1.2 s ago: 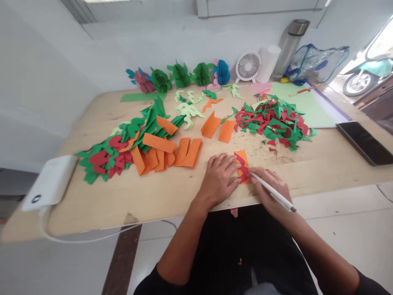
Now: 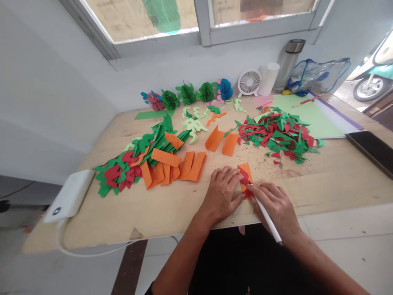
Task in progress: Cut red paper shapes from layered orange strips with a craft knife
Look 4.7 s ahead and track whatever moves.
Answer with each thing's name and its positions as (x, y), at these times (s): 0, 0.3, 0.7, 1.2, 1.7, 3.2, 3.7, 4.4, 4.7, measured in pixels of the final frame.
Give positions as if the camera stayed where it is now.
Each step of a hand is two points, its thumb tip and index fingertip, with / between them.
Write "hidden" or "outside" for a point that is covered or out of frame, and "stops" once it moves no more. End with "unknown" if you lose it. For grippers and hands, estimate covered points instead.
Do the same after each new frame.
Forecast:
white pen-shaped craft tool: (267, 218) (267, 218) (267, 218) (269, 216) (270, 178) (265, 180) (269, 183) stops
right hand: (255, 199)/(246, 188) (255, 199)/(246, 188) (255, 199)/(247, 188) (255, 197)/(246, 186) (249, 174)/(245, 173) (245, 175)/(243, 176) (248, 177)/(246, 178) stops

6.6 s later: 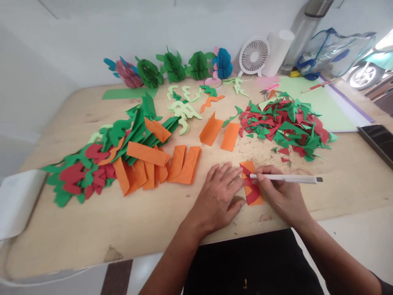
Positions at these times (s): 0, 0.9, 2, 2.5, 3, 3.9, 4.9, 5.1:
white pen-shaped craft tool: (286, 178) (279, 174) (285, 174) (283, 173) (290, 188) (280, 215) stops
left hand: (243, 201)/(247, 185) (242, 198)/(246, 183) (242, 199)/(246, 184) (242, 199)/(246, 185) (244, 200)/(247, 185) (243, 199)/(247, 185) (244, 220)/(248, 203) (243, 219)/(249, 203)
right hand: (258, 174)/(254, 176) (253, 174)/(251, 179) (258, 172)/(257, 177) (256, 171)/(255, 175) (260, 180)/(255, 179) (260, 196)/(250, 189) stops

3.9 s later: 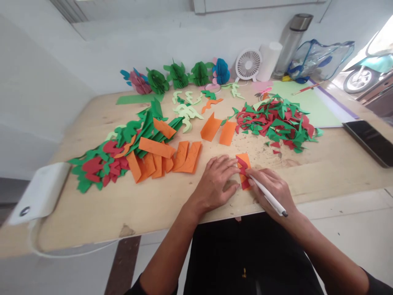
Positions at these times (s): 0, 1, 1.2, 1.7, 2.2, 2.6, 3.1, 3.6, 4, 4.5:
white pen-shaped craft tool: (268, 195) (269, 194) (269, 195) (279, 181) (273, 176) (272, 176) (271, 177) (274, 179) (277, 180) (279, 183)
left hand: (237, 185)/(241, 174) (238, 202)/(242, 189) (237, 201)/(242, 189) stops
right hand: (251, 180)/(243, 175) (251, 180)/(244, 175) (251, 180)/(243, 174) (253, 175)/(247, 172) (249, 173)/(247, 176) (248, 173)/(246, 176) (247, 174)/(246, 176) (249, 175)/(248, 176) (252, 176)/(250, 178) (254, 178)/(252, 179)

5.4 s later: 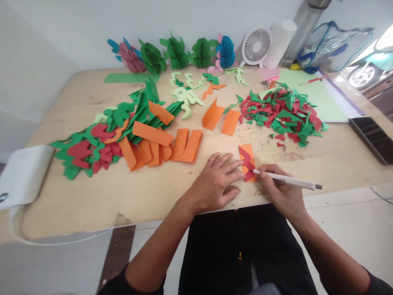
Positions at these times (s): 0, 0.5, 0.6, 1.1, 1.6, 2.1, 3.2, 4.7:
white pen-shaped craft tool: (287, 179) (281, 186) (280, 186) (286, 179) (283, 173) (284, 180) (281, 173) (281, 172)

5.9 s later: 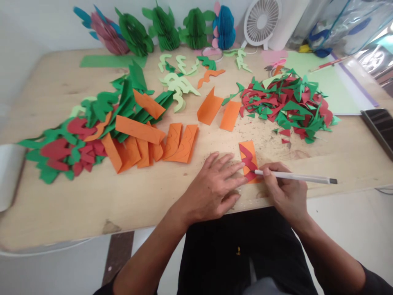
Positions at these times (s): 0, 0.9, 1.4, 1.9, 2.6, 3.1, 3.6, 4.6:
white pen-shaped craft tool: (295, 176) (292, 183) (277, 187) (272, 184) (272, 182) (274, 182) (297, 185) (294, 188)
red wavy paper template: (249, 163) (249, 163) (248, 163) (248, 166) (251, 167) (257, 166) (276, 163) (274, 164)
folded orange paper strip: (249, 161) (249, 161) (249, 161) (249, 161) (249, 163) (251, 166) (252, 166) (218, 156)
left hand: (238, 195)/(249, 181) (238, 196)/(248, 183) (243, 169)/(244, 162) (245, 165)/(245, 163) (240, 153)/(245, 152) (244, 156)/(245, 157) (252, 163)/(256, 152) (212, 165)/(215, 152)
right hand: (265, 169)/(261, 175) (266, 169)/(260, 161) (264, 171)/(257, 162) (261, 171)/(257, 162) (261, 171)/(258, 161) (262, 170)/(259, 161) (285, 166)/(281, 160) (282, 169)/(279, 162)

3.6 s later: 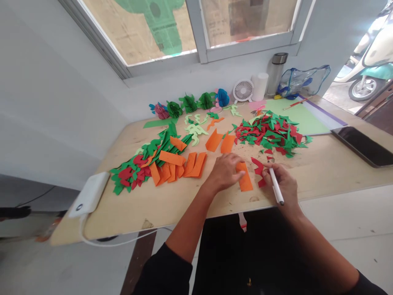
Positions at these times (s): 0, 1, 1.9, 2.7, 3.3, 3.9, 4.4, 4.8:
white pen-shaped craft tool: (276, 185) (275, 188) (274, 189) (274, 189) (276, 188) (275, 185) (272, 190) (260, 191)
red wavy paper template: (260, 171) (259, 172) (258, 174) (258, 175) (258, 173) (255, 173) (250, 178) (246, 180)
folded orange paper strip: (244, 176) (219, 171) (201, 156) (200, 157) stops
folded orange paper strip: (214, 140) (214, 140) (213, 140) (212, 143) (242, 171) (245, 174) (247, 184) (245, 184)
left hand: (243, 173)/(245, 165) (214, 178)/(217, 169) (203, 155)/(202, 149) (204, 152)/(206, 155) (234, 179)/(235, 164) (243, 184)/(243, 173) (246, 194)/(245, 183) (245, 195)/(242, 185)
right hand: (262, 171)/(263, 168) (261, 173)/(262, 170) (260, 174)/(262, 171) (261, 174)/(261, 171) (261, 172)/(262, 170) (257, 172)/(258, 169) (252, 177)/(254, 174) (249, 178)/(248, 177)

